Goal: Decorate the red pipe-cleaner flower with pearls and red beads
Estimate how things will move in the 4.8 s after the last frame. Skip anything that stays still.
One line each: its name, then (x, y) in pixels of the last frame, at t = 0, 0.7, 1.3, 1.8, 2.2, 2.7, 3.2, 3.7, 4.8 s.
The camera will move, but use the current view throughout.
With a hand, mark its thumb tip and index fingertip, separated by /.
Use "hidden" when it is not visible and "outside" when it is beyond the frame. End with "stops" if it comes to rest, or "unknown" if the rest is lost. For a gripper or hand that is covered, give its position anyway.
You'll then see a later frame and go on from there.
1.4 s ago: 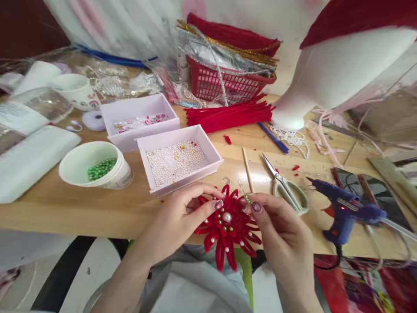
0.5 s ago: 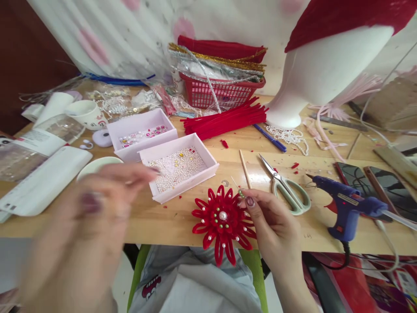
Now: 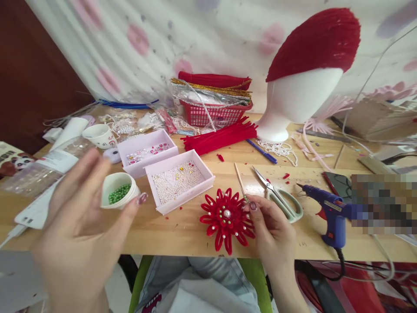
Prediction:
red pipe-cleaner flower: (227, 219) (223, 219) (220, 228) (222, 231) (222, 231) (222, 230) (221, 228) (219, 219) (216, 216)
thin metal needle: (242, 193) (240, 206) (233, 219) (232, 220) (233, 220) (235, 218) (242, 217) (240, 216) (229, 206)
green bead: (246, 200) (243, 210) (241, 221) (242, 221) (243, 221) (244, 221) (249, 220) (245, 217) hidden
right hand: (252, 204)/(246, 199) (250, 215)/(244, 210) (262, 228)/(239, 225) (262, 229)/(239, 226) (261, 228)/(239, 225) (261, 226)/(242, 222) (264, 225)/(252, 222) (269, 225)/(248, 218) (251, 205)/(239, 206)

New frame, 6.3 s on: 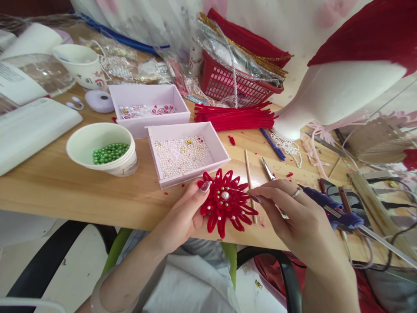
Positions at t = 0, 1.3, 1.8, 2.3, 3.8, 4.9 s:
thin metal needle: (240, 192) (240, 191) (241, 193) (246, 193) (238, 193) (240, 201)
left hand: (211, 181)/(221, 173) (210, 184)/(219, 175) (211, 184)/(220, 181) (211, 184)/(223, 180) (222, 195)/(218, 175) (226, 198)/(221, 184)
right hand: (262, 197)/(251, 196) (265, 194)/(253, 195) (268, 195)/(255, 197) (275, 197)/(260, 199) (266, 202)/(252, 197) (272, 212)/(256, 209)

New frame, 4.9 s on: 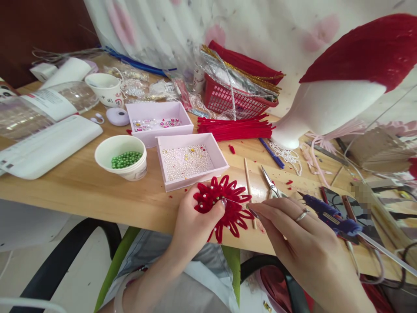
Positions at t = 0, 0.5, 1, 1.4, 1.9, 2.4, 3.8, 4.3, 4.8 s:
left hand: (224, 201)/(220, 188) (227, 204)/(220, 191) (226, 202)/(219, 188) (216, 190)/(220, 183) (210, 188)/(220, 181) (212, 190)/(220, 180) (214, 194)/(216, 178) stops
right hand: (265, 213)/(251, 210) (264, 210)/(249, 206) (268, 214)/(254, 211) (266, 212)/(252, 209) (267, 211)/(252, 210) (268, 212)/(254, 210) (271, 213)/(243, 201) (274, 213)/(246, 203) (282, 209)/(251, 203)

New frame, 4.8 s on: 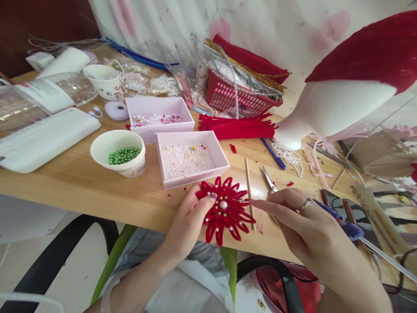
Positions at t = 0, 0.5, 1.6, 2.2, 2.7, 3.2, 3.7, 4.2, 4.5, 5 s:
left hand: (214, 194)/(218, 180) (214, 193)/(220, 188) (215, 194)/(220, 190) (212, 190)/(221, 185) (214, 189)/(221, 184) (213, 191)/(218, 179) stops
right hand: (283, 212)/(252, 204) (288, 213)/(254, 205) (287, 209)/(253, 205) (263, 200)/(241, 204) (270, 202)/(248, 204) (271, 209)/(251, 205) (265, 210)/(247, 203) (266, 212)/(246, 203) (268, 213)/(248, 203) (266, 211)/(244, 202)

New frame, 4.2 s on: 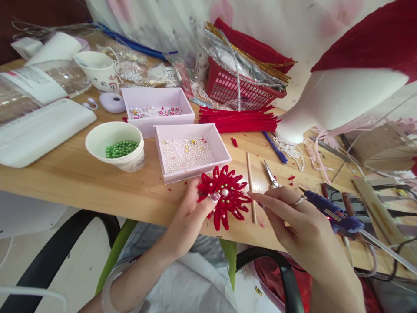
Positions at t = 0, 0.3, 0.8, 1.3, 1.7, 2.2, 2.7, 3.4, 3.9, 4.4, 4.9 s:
thin metal needle: (238, 191) (240, 191) (240, 192) (259, 191) (257, 192) (255, 200) (242, 200) (240, 195) stops
left hand: (218, 190)/(219, 177) (217, 188)/(219, 176) (218, 190)/(220, 176) (217, 189)/(218, 175) (218, 189)/(220, 175) (217, 189)/(218, 175) (218, 190)/(218, 172) (218, 191)/(219, 173) (221, 196)/(217, 165) (222, 200)/(220, 171) (224, 203)/(221, 178)
right hand: (268, 206)/(249, 197) (271, 207)/(251, 197) (268, 205)/(247, 196) (278, 203)/(269, 196) (280, 202)/(268, 197) (268, 204)/(265, 209) (256, 202)/(269, 221) (254, 197)/(269, 217) (255, 199)/(270, 220) (256, 201)/(267, 221) (250, 204)/(259, 226)

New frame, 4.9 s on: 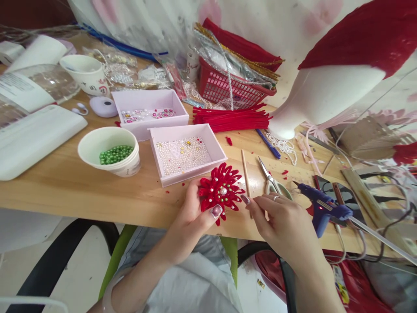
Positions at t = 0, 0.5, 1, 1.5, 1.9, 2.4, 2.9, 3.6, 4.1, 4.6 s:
thin metal needle: (235, 194) (232, 193) (230, 194) (231, 192) (231, 192) (233, 190) (277, 174) hidden hidden hidden
left hand: (222, 202)/(218, 178) (222, 201)/(212, 179) (224, 203)/(208, 172) (223, 198)/(210, 175) (225, 195)/(209, 172) (228, 198)/(211, 175) (224, 195)/(211, 174) (213, 190)/(205, 172) (215, 193)/(206, 174) (216, 192)/(209, 172)
right hand: (247, 200)/(257, 221) (243, 202)/(246, 226) (236, 204)/(246, 237) (237, 201)/(258, 226) (236, 202)/(257, 224) (236, 199)/(257, 221) (281, 178)/(290, 208) (255, 191)/(250, 190) (240, 193)/(240, 186) (274, 181)/(268, 183)

